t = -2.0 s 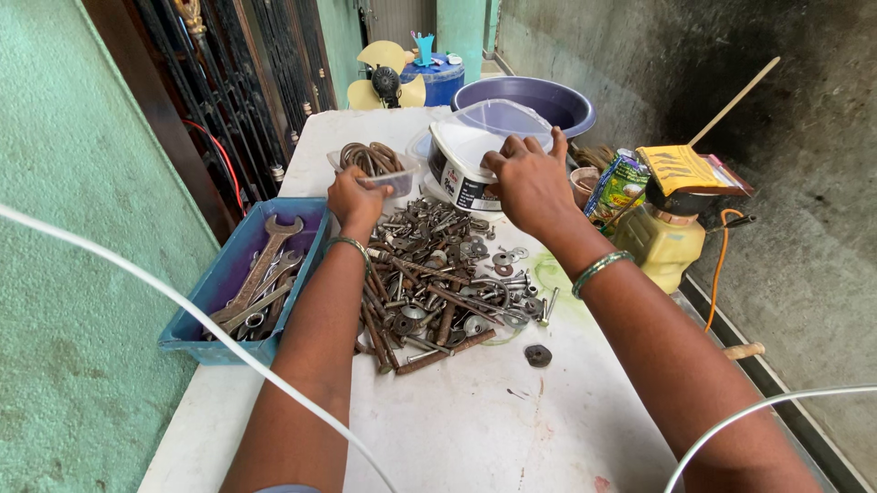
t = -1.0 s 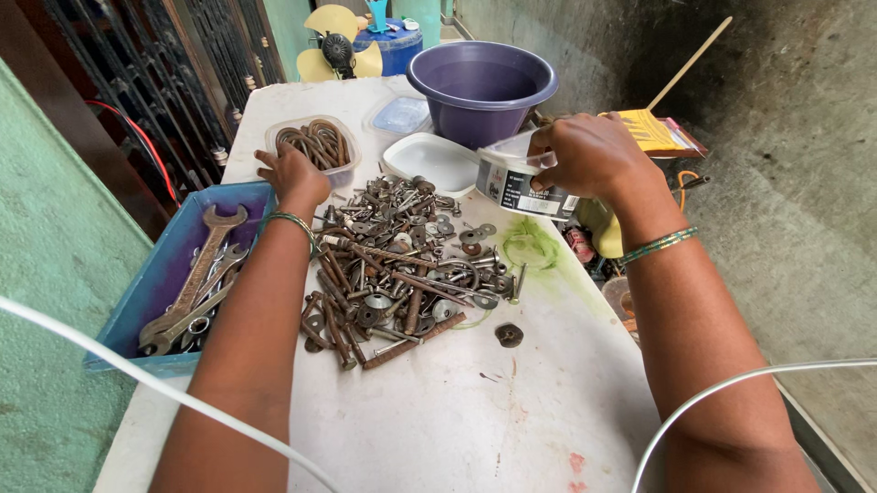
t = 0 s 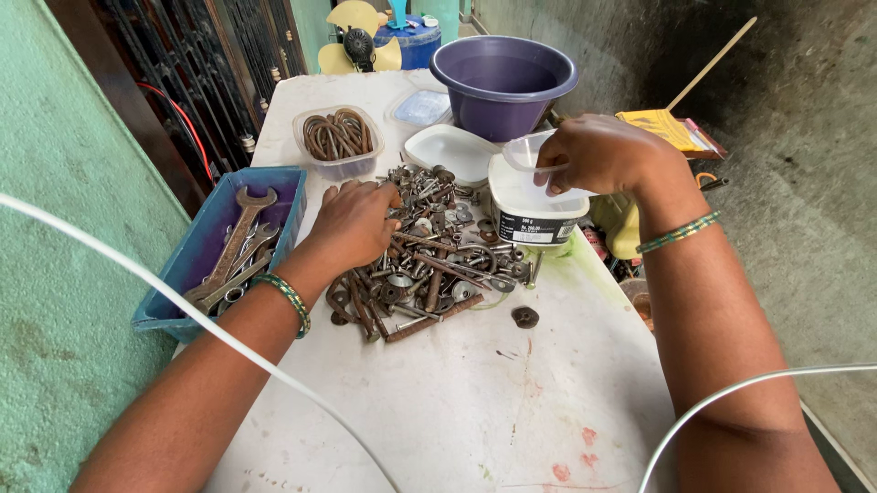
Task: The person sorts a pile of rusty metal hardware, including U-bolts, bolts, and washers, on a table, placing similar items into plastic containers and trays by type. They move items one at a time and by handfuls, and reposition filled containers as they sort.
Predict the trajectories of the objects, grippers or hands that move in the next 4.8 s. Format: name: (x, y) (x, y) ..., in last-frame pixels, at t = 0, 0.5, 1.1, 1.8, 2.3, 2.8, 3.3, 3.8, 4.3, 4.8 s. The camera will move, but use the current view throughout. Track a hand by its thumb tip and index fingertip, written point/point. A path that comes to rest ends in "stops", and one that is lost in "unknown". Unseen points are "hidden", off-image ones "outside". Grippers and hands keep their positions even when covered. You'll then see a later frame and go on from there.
white tub with black label: (537, 205) (537, 205) (531, 219) (548, 213) (549, 228) (547, 228) (547, 228) (553, 224) (566, 222) (533, 230)
empty clear plastic container: (545, 155) (458, 131) (395, 120) (389, 115) (393, 120) (422, 127) (452, 148) stops
rusty ribbed rod: (434, 319) (434, 319) (434, 319) (434, 319) (434, 319) (434, 319) (434, 319) (449, 316) (462, 313) (438, 346)
left hand: (396, 225)/(391, 204) (418, 213)/(404, 139) (383, 180)/(369, 156) (361, 184)/(357, 157) (367, 185)/(362, 159) (419, 166)/(403, 148) (434, 184)/(425, 142) (530, 302)/(486, 232) (532, 273)/(507, 229) (459, 306)/(459, 258)
right hand: (552, 193)/(544, 177) (488, 182)/(470, 171) (490, 196)/(509, 158) (544, 242)/(542, 225) (521, 243)/(529, 237) (505, 204)/(518, 201) (507, 215)/(527, 207) (541, 219)/(528, 205) (555, 220)/(546, 205) (504, 243)/(506, 226)

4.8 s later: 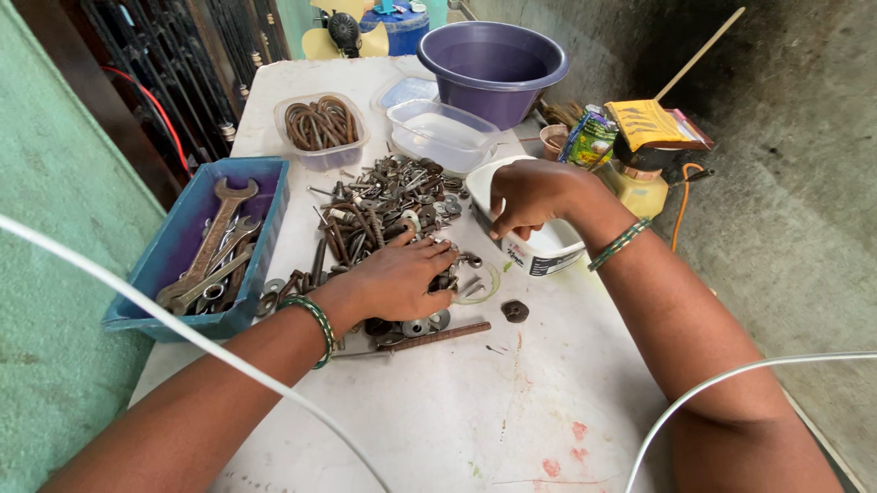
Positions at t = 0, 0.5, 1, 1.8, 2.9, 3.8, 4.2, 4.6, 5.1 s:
gray metal washer: hidden hidden hidden (417, 293) (422, 231) (441, 221) hidden hidden hidden
left hand: (452, 297)/(452, 248) (419, 268)/(417, 255) (401, 339)/(421, 318) (407, 306)/(400, 292) (421, 243)/(423, 234) (431, 235)/(426, 229) (401, 294)/(408, 284) (402, 283)/(404, 282) (420, 263)/(415, 262)
right hand: (498, 233)/(500, 216) (456, 278)/(470, 274) (440, 323)/(455, 306) (528, 234)/(539, 232) (459, 225)/(456, 224) (460, 229)/(465, 220) (515, 209)/(521, 207) (465, 224)/(470, 218) (461, 229)/(470, 226)

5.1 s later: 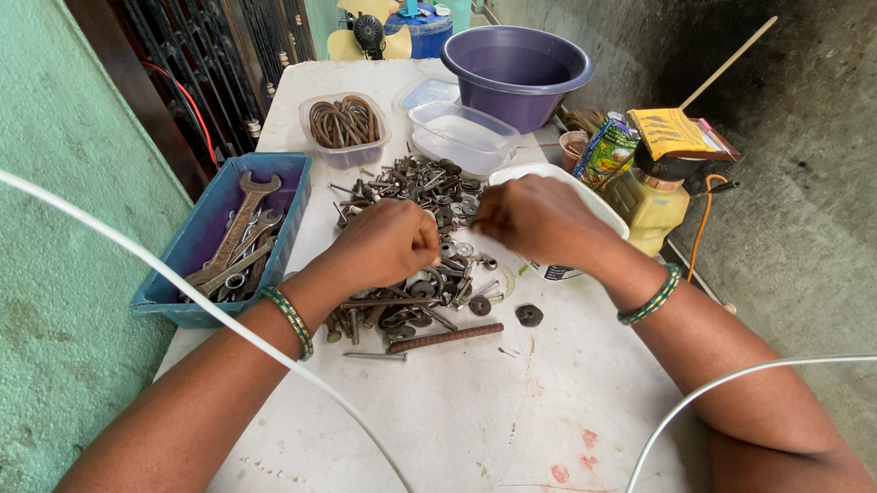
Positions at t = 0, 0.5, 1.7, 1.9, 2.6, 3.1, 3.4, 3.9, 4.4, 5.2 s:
left hand: (435, 262)/(431, 261) (416, 281)/(415, 281) (406, 273)/(411, 273) (405, 271)/(413, 269) (403, 261)/(415, 263) (400, 259)/(410, 260) (393, 257)/(398, 257) (378, 311)/(381, 290) (391, 325)/(388, 291) (437, 250)/(425, 242)
right hand: (477, 230)/(486, 228) (497, 215)/(504, 207) (481, 314)/(499, 298) (482, 307)/(492, 291) (527, 324)/(525, 296) (520, 319)/(519, 305) (544, 215)/(554, 214) (408, 350)/(400, 339) (495, 234)/(511, 233) (446, 260)/(452, 240)

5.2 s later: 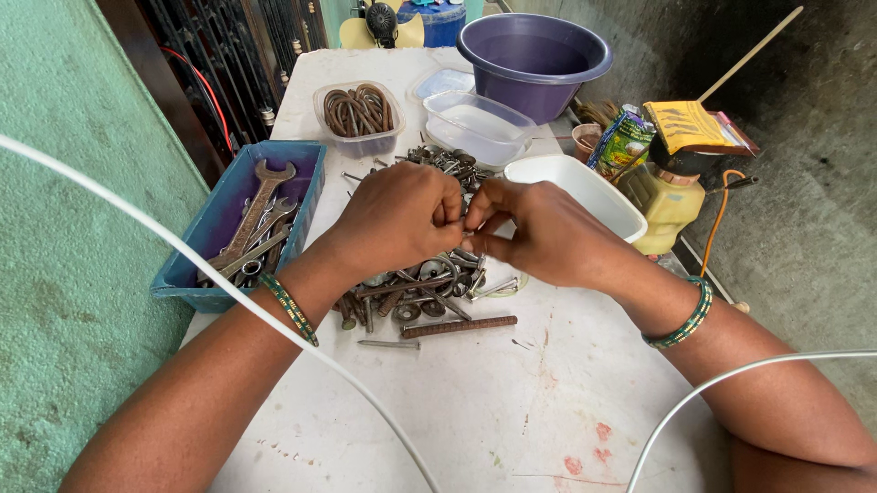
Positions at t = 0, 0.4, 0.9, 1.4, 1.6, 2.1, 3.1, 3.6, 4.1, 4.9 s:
left hand: (457, 236)/(445, 229) (421, 278)/(412, 259) (410, 298)/(414, 291) (451, 250)/(440, 246) (459, 232)/(449, 237) (429, 291)/(432, 293) (361, 251)/(361, 236) (409, 245)/(394, 223) (429, 257)/(439, 252) (376, 271)/(372, 258)
right hand: (467, 247)/(473, 227) (530, 177)/(534, 169) (528, 191)/(539, 190) (476, 265)/(475, 247) (490, 241)/(493, 232) (522, 201)/(527, 201) (438, 323)/(447, 307) (449, 296)/(461, 285) (520, 192)/(539, 194) (444, 279)/(433, 268)

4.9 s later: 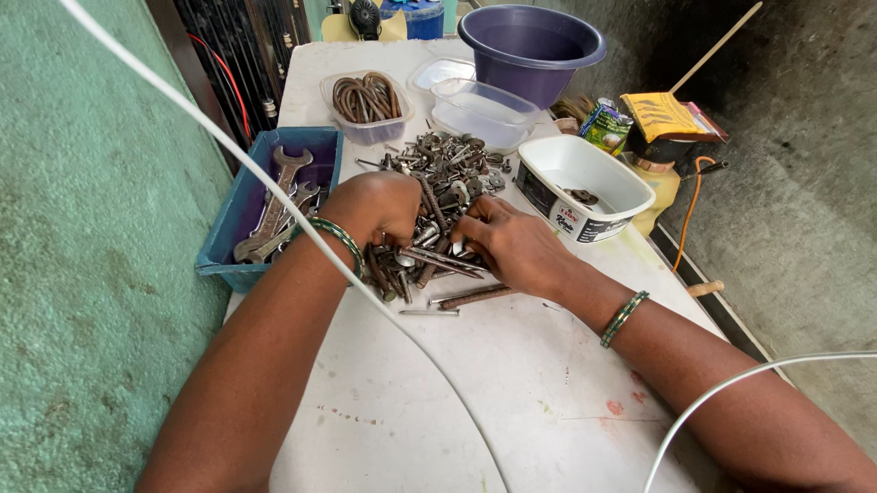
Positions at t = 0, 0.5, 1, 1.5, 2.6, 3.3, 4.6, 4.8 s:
silver washer: hidden hidden (422, 203) (496, 174) hidden hidden hidden hidden
left hand: (397, 246)/(391, 235) (413, 220)/(401, 219) (419, 208)/(419, 203) (431, 217)/(418, 210) (416, 231)/(410, 226) (447, 190)/(440, 186) (459, 192)/(439, 182) (461, 193)/(447, 177)
right hand: (468, 248)/(458, 238) (481, 218)/(480, 215) (555, 164)/(557, 157) (508, 185)/(501, 167) (442, 251)/(449, 230) (515, 174)/(524, 169) (528, 279)/(533, 263) (527, 262)/(529, 256)

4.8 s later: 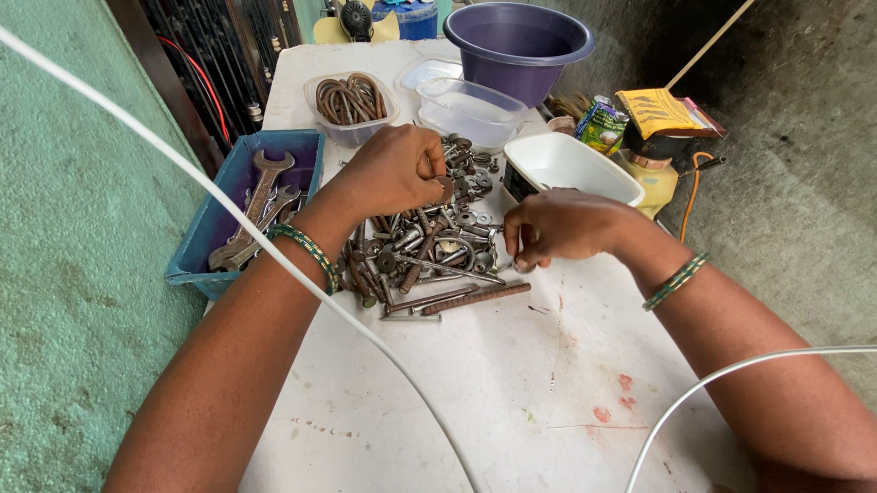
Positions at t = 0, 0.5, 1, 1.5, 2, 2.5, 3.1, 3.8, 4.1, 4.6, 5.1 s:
rusty brown washer: (443, 189) (453, 185) (528, 167) hidden hidden hidden hidden hidden hidden hidden hidden
dark flat washer: (385, 262) (385, 262) (385, 262) (413, 238) (442, 214) hidden hidden hidden hidden hidden hidden
pale yellowish washer: hidden hidden hidden hidden hidden hidden hidden hidden (451, 229) (463, 189) (457, 178)
left hand: (446, 196)/(431, 180) (445, 183)/(445, 168) (389, 226)/(379, 223) (381, 270)/(367, 246) (432, 217)/(419, 216) (450, 249)/(450, 236) (461, 210)/(453, 200) (451, 245)/(445, 237) (452, 240)/(444, 228) (464, 191)/(449, 190) (453, 180)/(445, 183)
right hand: (517, 265)/(519, 258) (514, 184)/(517, 176) (538, 165)/(535, 151) (527, 206)/(531, 190) (462, 222)/(460, 199) (537, 166)/(534, 157) (487, 202)/(482, 183) (477, 209)/(482, 200) (478, 214)/(481, 201) (476, 207)/(472, 182) (559, 162)/(558, 145)

